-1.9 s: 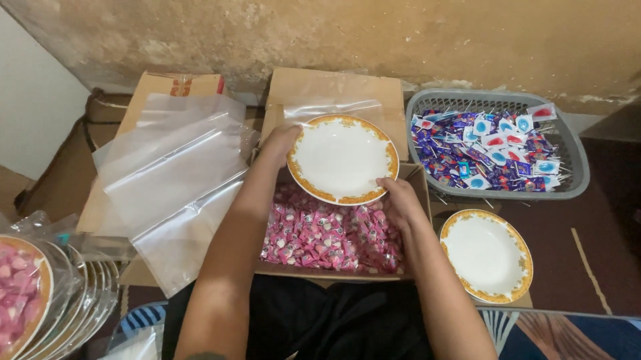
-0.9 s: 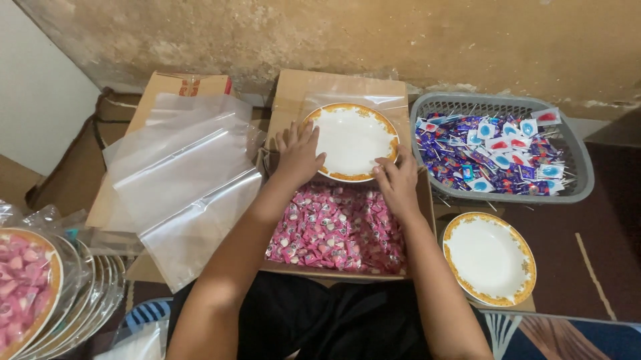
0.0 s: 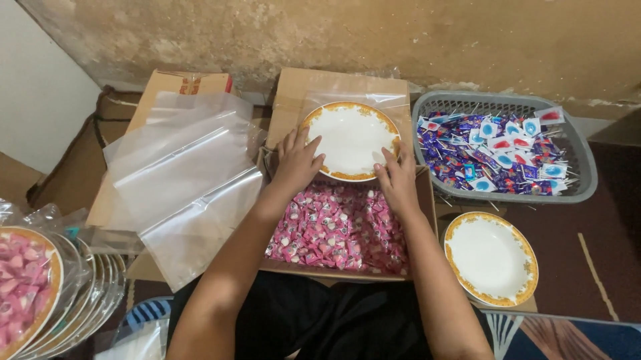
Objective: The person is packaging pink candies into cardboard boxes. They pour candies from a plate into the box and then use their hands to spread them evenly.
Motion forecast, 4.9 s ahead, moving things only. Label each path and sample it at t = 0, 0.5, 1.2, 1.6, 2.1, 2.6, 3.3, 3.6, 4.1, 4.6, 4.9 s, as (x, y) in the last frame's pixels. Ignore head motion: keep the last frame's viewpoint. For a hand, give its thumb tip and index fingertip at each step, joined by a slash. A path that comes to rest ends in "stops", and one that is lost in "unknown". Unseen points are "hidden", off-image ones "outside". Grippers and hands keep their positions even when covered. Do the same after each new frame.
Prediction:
handful of pink wrapped candies: hidden hidden hidden hidden hidden (362, 178) (360, 161) stops
handful of pink wrapped candies: hidden hidden hidden hidden hidden hidden hidden (297, 254) (329, 194) (297, 189) (297, 189)
left hand: (323, 156)/(320, 139) (327, 193)/(331, 190) (313, 251)/(321, 241) (329, 232)/(334, 216) (311, 217)/(305, 205) (312, 229)/(318, 218) (317, 225)/(320, 210) (331, 219)/(334, 208) (343, 173)/(345, 162) (337, 213)/(333, 207) (312, 238)/(309, 218)
right hand: (375, 166)/(383, 150) (375, 185)/(378, 192) (354, 253)/(352, 244) (371, 227)/(376, 206) (364, 224)/(364, 212) (366, 180)/(356, 172) (365, 170)/(366, 154) (366, 179)/(370, 161) (370, 179)/(372, 169) (396, 184)/(397, 183) (358, 254)/(356, 247)

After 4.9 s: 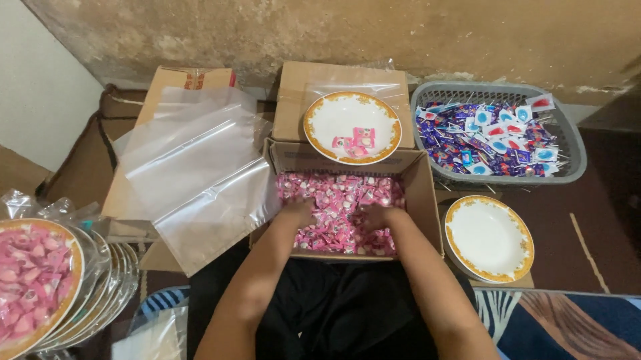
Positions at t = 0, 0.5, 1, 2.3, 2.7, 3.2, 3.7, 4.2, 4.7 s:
handful of pink wrapped candies: hidden hidden (364, 200) (360, 117) stops
left hand: (319, 221)/(314, 202) (317, 216)/(319, 209) (319, 218)/(316, 207) (314, 216)/(315, 205) (312, 213)/(316, 207) (314, 212)/(318, 206) (319, 214)/(324, 208) (362, 170)/(371, 153) (351, 150)/(361, 148)
right hand: (363, 234)/(361, 229) (362, 221)/(358, 215) (362, 209)/(353, 200) (342, 144)/(350, 130) (375, 187)/(380, 186) (356, 245)/(348, 232) (370, 195)/(362, 171) (369, 194)/(366, 188) (367, 198)/(364, 189)

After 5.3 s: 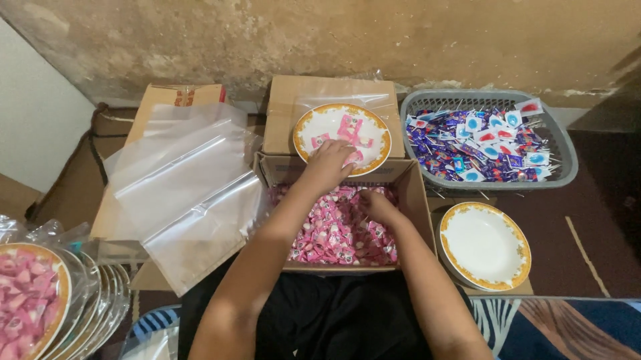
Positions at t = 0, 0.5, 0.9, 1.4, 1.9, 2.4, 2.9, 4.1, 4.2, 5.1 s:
handful of pink wrapped candies: hidden hidden hidden (351, 205) (354, 166) (327, 145) hidden hidden hidden hidden
left hand: (352, 166)/(355, 151) (314, 244)/(316, 227) (311, 227)/(318, 216) (313, 218)/(317, 211) (313, 222)/(319, 212) (315, 226)/(320, 215) (313, 227)/(319, 217) (311, 228)/(318, 218) (312, 228)/(319, 218) (315, 222)/(318, 217)
right hand: (362, 205)/(359, 195) (365, 215)/(356, 206) (361, 213)/(353, 205) (345, 203)/(336, 189) (357, 171)/(353, 161) (323, 164)/(332, 155) (323, 155)/(334, 145) (316, 157)/(329, 147) (322, 156)/(332, 140) (345, 255)/(338, 252)

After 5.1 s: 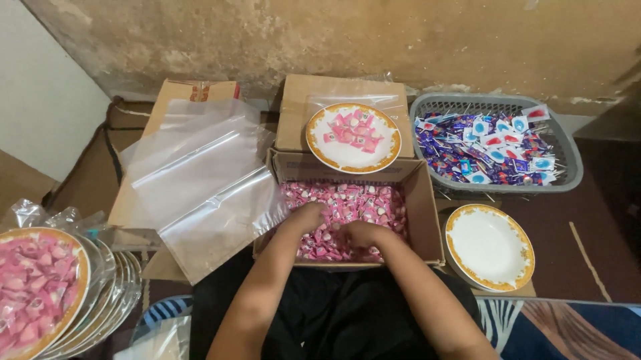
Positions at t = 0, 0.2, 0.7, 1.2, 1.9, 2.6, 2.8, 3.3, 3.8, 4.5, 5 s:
handful of pink wrapped candies: hidden hidden (361, 162) (348, 154) (349, 155) (349, 155) hidden hidden hidden hidden hidden
left hand: (323, 219)/(326, 214) (327, 215)/(333, 208) (365, 168)/(374, 164) (365, 179)/(369, 171) (321, 240)/(322, 234) (323, 226)/(329, 215) (325, 225)/(333, 219) (326, 228)/(337, 223) (327, 226)/(336, 219) (322, 226)/(330, 214) (326, 217)/(335, 204)
right hand: (351, 252)/(344, 249) (350, 236)/(343, 223) (356, 232)/(347, 220) (350, 232)/(348, 224) (355, 232)/(349, 224) (365, 164)/(357, 150) (351, 169)/(345, 159) (339, 158)/(347, 151) (349, 166)/(356, 168) (350, 251)/(344, 250) (381, 199)/(383, 177)

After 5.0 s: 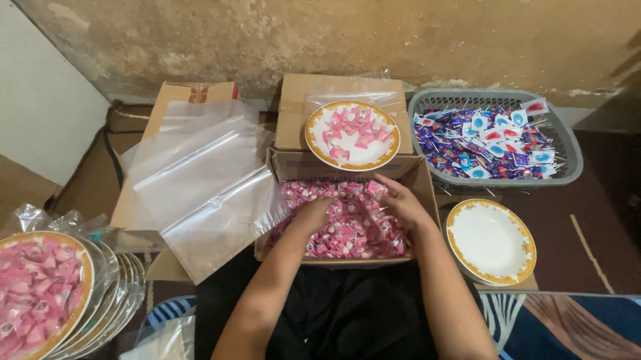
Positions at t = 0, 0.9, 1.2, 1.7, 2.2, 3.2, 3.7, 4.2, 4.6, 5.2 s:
left hand: (326, 217)/(335, 204) (360, 162)/(375, 159) (368, 159)/(368, 149) (365, 183)/(376, 172) (332, 254)/(342, 235) (330, 224)/(335, 216) (330, 220)/(338, 208) (330, 218)/(338, 207) (329, 216)/(334, 208) (354, 182)/(365, 177)
right hand: (381, 199)/(382, 176) (380, 191)/(378, 179) (381, 191)/(376, 179) (383, 197)/(377, 182) (377, 207)/(370, 195) (377, 166)/(366, 161) (372, 217)/(378, 205) (372, 247)/(367, 240) (375, 217)/(371, 210) (377, 217)/(372, 206)

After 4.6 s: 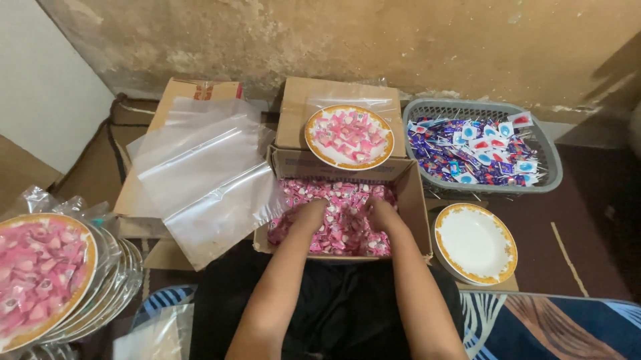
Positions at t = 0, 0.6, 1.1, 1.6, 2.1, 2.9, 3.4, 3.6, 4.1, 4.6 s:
handful of pink wrapped candies: hidden hidden hidden hidden hidden (384, 174) (367, 155) (362, 152) hidden hidden
left hand: (324, 215)/(329, 207) (350, 181)/(361, 176) (379, 168)/(366, 157) (357, 174)/(360, 160) (309, 258)/(312, 245) (318, 223)/(323, 222) (319, 224)/(322, 222) (318, 224)/(321, 222) (317, 216)/(324, 214) (320, 212)/(328, 209)
right hand: (367, 218)/(364, 211) (370, 217)/(365, 208) (370, 216)/(365, 206) (369, 217)/(365, 207) (371, 218)/(364, 211) (388, 178)/(385, 167) (354, 169)/(359, 155) (353, 174)/(358, 156) (366, 208)/(384, 203) (358, 229)/(355, 224)

